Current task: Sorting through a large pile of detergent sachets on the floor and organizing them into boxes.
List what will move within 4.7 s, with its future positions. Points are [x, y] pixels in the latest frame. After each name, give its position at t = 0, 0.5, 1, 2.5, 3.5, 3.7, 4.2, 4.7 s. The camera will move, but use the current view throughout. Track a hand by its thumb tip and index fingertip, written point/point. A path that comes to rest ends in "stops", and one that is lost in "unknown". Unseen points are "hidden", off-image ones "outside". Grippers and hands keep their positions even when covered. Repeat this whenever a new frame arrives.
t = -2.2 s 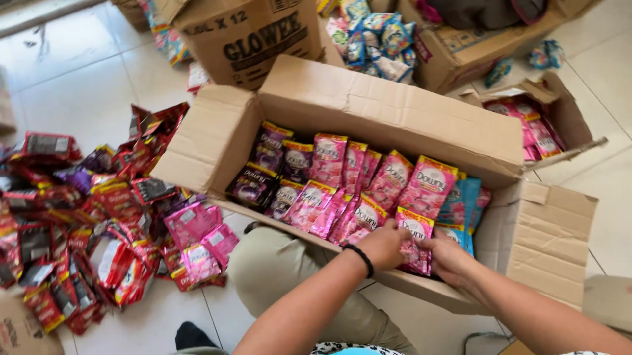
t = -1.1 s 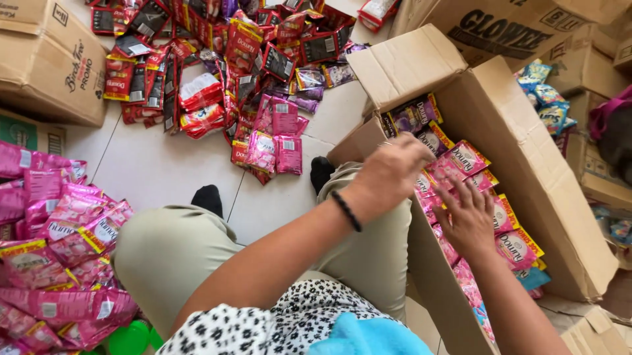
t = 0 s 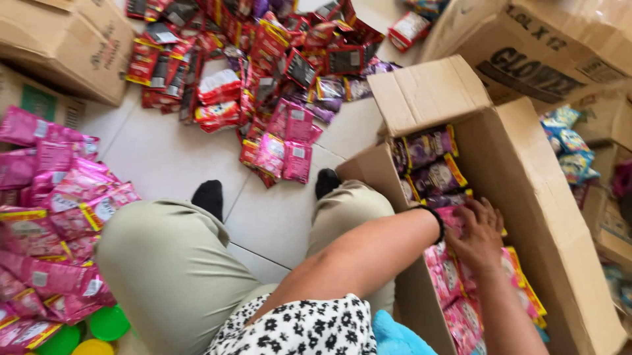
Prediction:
long pink Downy sachet strip: [286, 141] [286, 141] [287, 146] [293, 131] [263, 138] [262, 136] [263, 134] [275, 124]
folded pink Downy sachet bundle: [446, 225] [438, 238] stops
left hand: [471, 238]/[471, 222] [415, 151]/[419, 140] [256, 137]/[259, 148] [256, 112]/[256, 104] [220, 94]/[222, 63] [229, 92]/[230, 73] [236, 99]/[237, 75] [223, 81]/[232, 99]
right hand: [447, 231]/[458, 211] [434, 167]/[443, 156] [274, 110]/[291, 126] [298, 107]/[293, 100] [286, 143]/[282, 105] [246, 128]/[244, 88] [242, 107]/[242, 87] [269, 73]/[267, 66]

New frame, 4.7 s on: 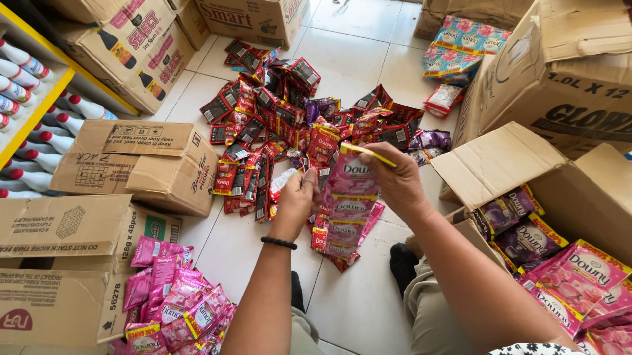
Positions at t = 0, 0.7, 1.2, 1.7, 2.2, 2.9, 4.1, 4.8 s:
long pink Downy sachet strip: [352, 197] [311, 215] [336, 222] [336, 202] [330, 201] [365, 221] [362, 219] [334, 188]
left hand: [316, 172]/[321, 184] [296, 174]/[290, 157] [329, 190]/[328, 161] [321, 172]/[323, 161] [307, 165]/[309, 163] [323, 194]/[341, 206] [278, 160]/[283, 145] [298, 172]/[315, 158]
right hand: [363, 159]/[359, 154] [330, 302]/[301, 282] [351, 189]/[343, 173] [345, 189]/[333, 170] [344, 193]/[328, 179] [389, 199]/[382, 194] [430, 202]/[419, 208] [387, 191]/[380, 184]

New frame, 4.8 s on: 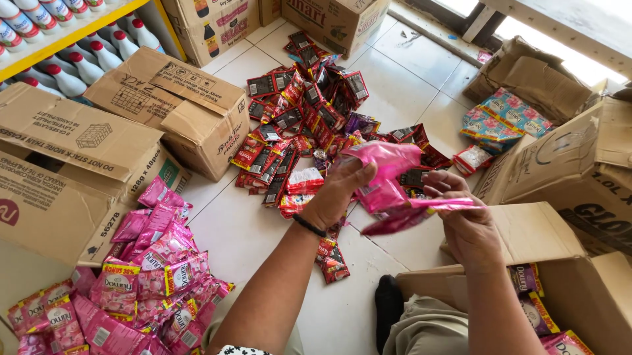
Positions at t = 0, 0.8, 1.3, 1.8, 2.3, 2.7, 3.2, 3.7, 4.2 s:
long pink Downy sachet strip: [395, 192] [407, 209] [394, 201] [415, 204] [414, 207] [407, 210] [409, 210] [438, 229] [421, 252]
left hand: [371, 165]/[383, 160] [383, 183]/[383, 198] [338, 153]/[378, 156] [401, 198]/[408, 187] [401, 187]/[388, 175] [404, 195]/[400, 185] [402, 188]/[397, 183] [344, 185]/[371, 208] [304, 144]/[305, 137]
right hand: [446, 212]/[442, 203] [441, 199]/[440, 188] [443, 210]/[436, 201] [443, 201]/[443, 185] [447, 192]/[450, 184] [427, 193]/[431, 176] [431, 195]/[432, 189] [498, 219]/[500, 210] [520, 246]/[498, 256]

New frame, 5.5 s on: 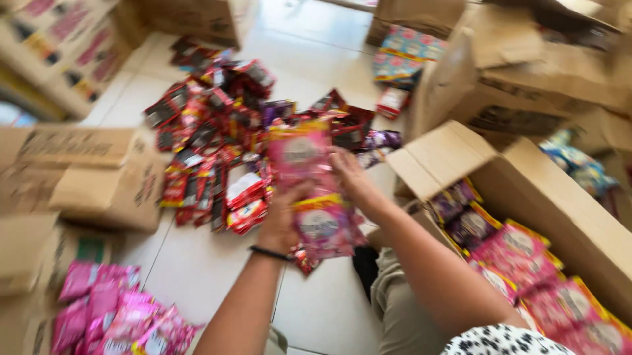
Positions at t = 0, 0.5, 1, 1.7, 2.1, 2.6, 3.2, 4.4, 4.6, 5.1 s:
long pink Downy sachet strip: [311, 192] [267, 183] [562, 263] outside outside outside outside outside stops
folded pink Downy sachet bundle: [509, 261] [509, 261] [509, 261] [509, 261] [509, 261] [509, 261] [547, 296] [542, 302] [539, 304] [514, 292]
left hand: [304, 183]/[307, 173] [220, 182]/[225, 155] unknown
right hand: [333, 159]/[323, 158] [293, 243]/[291, 207] [471, 320]/[450, 264] outside outside outside outside outside/[583, 337] [553, 298]/[561, 272] [518, 292]/[523, 272]

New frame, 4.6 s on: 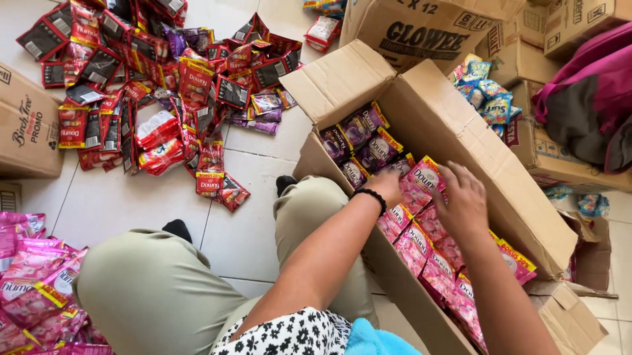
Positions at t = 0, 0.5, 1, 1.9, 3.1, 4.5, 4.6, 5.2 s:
purple Downy sachet strip: [265, 106] [265, 106] [265, 106] [265, 106] [265, 106] [256, 121] [232, 124] [122, 96]
folded pink Downy sachet bundle: [412, 197] [406, 195] [415, 198] [407, 180] stops
left hand: [397, 195]/[397, 177] [391, 213]/[392, 203] [400, 218]/[400, 203] [212, 153]/[224, 166] [178, 135]/[196, 138] [218, 177]/[201, 168] [213, 168]/[193, 153] [166, 122]/[147, 101]
right hand: [431, 193]/[439, 169] [412, 195]/[417, 177] [432, 182]/[435, 168] [207, 116]/[220, 140] [239, 133]/[255, 121] [207, 149]/[209, 146] [183, 143]/[186, 140] [160, 64]/[158, 60]

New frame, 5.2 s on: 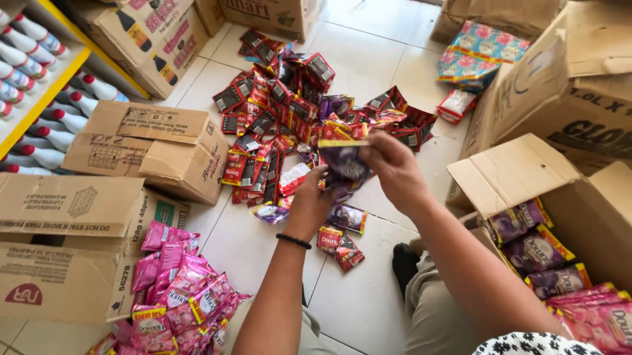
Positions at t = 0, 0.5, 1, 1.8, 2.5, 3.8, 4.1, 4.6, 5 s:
purple Downy sachet strip: [341, 177] [342, 194] [367, 178] [326, 192] [350, 183] [327, 172] [353, 173] [355, 166] [349, 193]
left hand: [335, 189]/[324, 168] [325, 189]/[327, 183] [340, 188]/[342, 183] [295, 160]/[305, 162] [357, 192]/[338, 145] [312, 173]/[319, 159] [334, 176]/[338, 160] [337, 175]/[337, 168] [339, 177]/[340, 157]
right hand: [364, 148]/[363, 145] [371, 165]/[364, 158] [417, 130]/[402, 126] [338, 198]/[339, 195] [377, 150]/[377, 143] [357, 152]/[347, 134] [411, 137]/[379, 119] [388, 170]/[370, 135] [361, 176]/[362, 157]

